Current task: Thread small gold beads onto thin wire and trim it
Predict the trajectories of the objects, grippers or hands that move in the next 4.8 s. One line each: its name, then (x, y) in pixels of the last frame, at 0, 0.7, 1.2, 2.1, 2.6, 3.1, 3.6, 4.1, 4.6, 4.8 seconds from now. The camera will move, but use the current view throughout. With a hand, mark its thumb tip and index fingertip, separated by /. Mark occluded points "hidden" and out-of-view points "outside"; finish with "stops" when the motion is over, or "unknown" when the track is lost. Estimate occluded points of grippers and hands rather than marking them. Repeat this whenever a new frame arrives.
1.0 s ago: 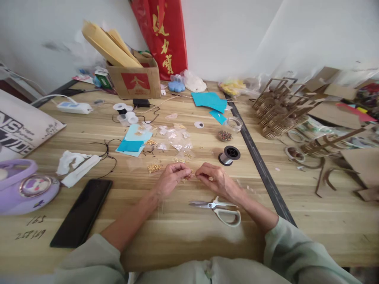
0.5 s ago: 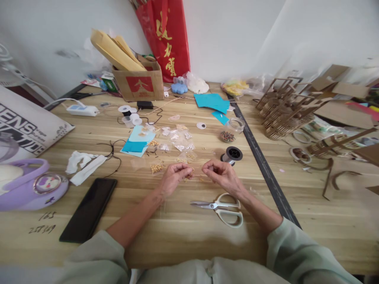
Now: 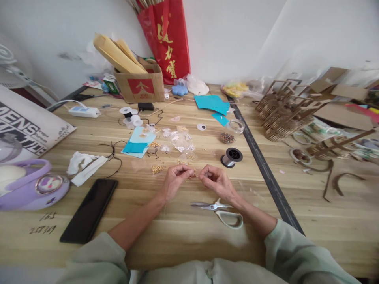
right hand: (199, 177)/(202, 181) (202, 182)/(203, 188) (201, 182)/(203, 189) (196, 177)/(199, 181) stops

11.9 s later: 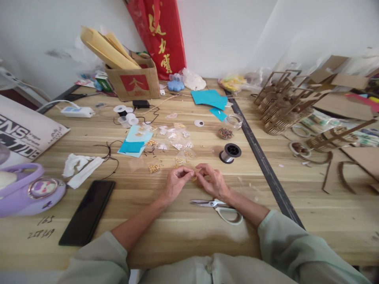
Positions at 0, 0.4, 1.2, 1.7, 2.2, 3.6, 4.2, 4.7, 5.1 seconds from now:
thin wire strung with gold beads: (194, 177) (194, 177) (195, 176) (198, 178) (197, 176) (203, 177) (203, 178) (205, 180) (209, 181)
left hand: (195, 173)/(195, 176) (193, 174)/(194, 176) (195, 177)/(195, 179) (196, 175)/(194, 177) (197, 177)/(191, 179) (187, 176)/(192, 177) (194, 173)/(193, 170) (208, 181)/(204, 182) (211, 173)/(204, 182)
right hand: (198, 175)/(196, 170) (197, 175)/(194, 174) (197, 177)/(197, 178) (199, 171)/(199, 174) (198, 172)/(199, 174) (205, 172)/(206, 175) (207, 172)/(206, 175) (204, 175)/(202, 175) (209, 169)/(206, 169)

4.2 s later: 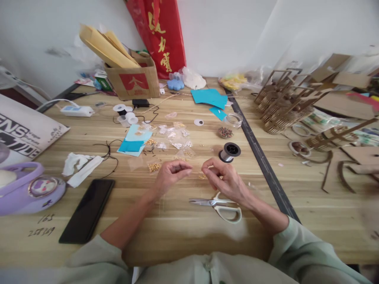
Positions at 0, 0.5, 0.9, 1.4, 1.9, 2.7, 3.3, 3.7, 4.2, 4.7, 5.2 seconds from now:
thin wire strung with gold beads: (201, 177) (204, 179) (207, 180) (193, 157) (186, 157) (189, 151) (185, 162) (182, 171) (189, 176) (192, 181) (190, 184)
left hand: (193, 172)/(192, 169) (207, 180)/(203, 182) (209, 172)/(202, 181) (189, 143)/(191, 145) (189, 134)/(191, 137) (187, 139)/(187, 143) (172, 133)/(175, 140) (174, 160)/(170, 165) (190, 174)/(184, 180) (191, 177)/(189, 183) (192, 183)/(187, 190)
right hand: (205, 171)/(205, 174) (203, 174)/(201, 175) (208, 168)/(205, 169) (203, 173)/(200, 171) (188, 168)/(187, 144) (197, 152)/(194, 146) (219, 164)/(217, 167) (240, 160)/(240, 164) (219, 170)/(217, 167) (191, 183)/(192, 178) (191, 183)/(191, 182)

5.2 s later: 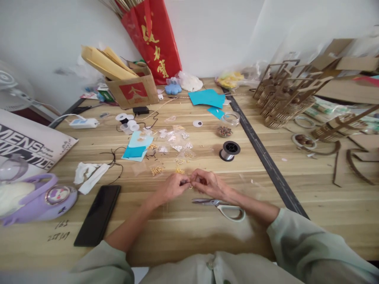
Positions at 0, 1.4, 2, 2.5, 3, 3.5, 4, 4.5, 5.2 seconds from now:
left hand: (193, 184)/(189, 191) (195, 184)/(193, 189) (196, 188)/(193, 189) (195, 183)/(191, 185) (191, 178)/(189, 180) (191, 178)/(188, 179) (190, 177)/(187, 178) (194, 181)/(191, 181) (196, 187)/(194, 187)
right hand: (192, 184)/(192, 183) (193, 181)/(194, 183) (191, 182)/(193, 184) (192, 182)/(194, 180) (194, 183)/(195, 184) (194, 183)/(194, 184) (197, 182)/(195, 183) (200, 179)/(198, 180) (197, 182)/(194, 185)

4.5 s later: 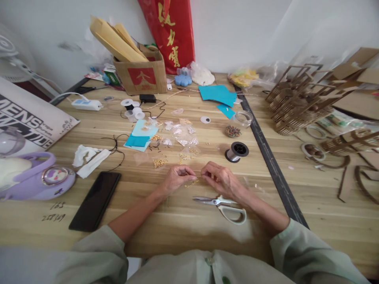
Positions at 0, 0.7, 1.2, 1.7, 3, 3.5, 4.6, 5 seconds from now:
left hand: (198, 178)/(195, 178) (200, 185)/(197, 184) (200, 185)/(199, 186) (198, 181)/(197, 183) (198, 181)/(195, 182) (198, 181)/(195, 181) (197, 186)/(196, 187) (196, 185)/(196, 187)
right hand: (205, 177)/(202, 178) (202, 180)/(198, 182) (201, 177)/(199, 179) (201, 176)/(199, 177) (201, 180)/(196, 179) (200, 180)/(199, 182) (200, 183)/(198, 185) (203, 186)/(202, 188)

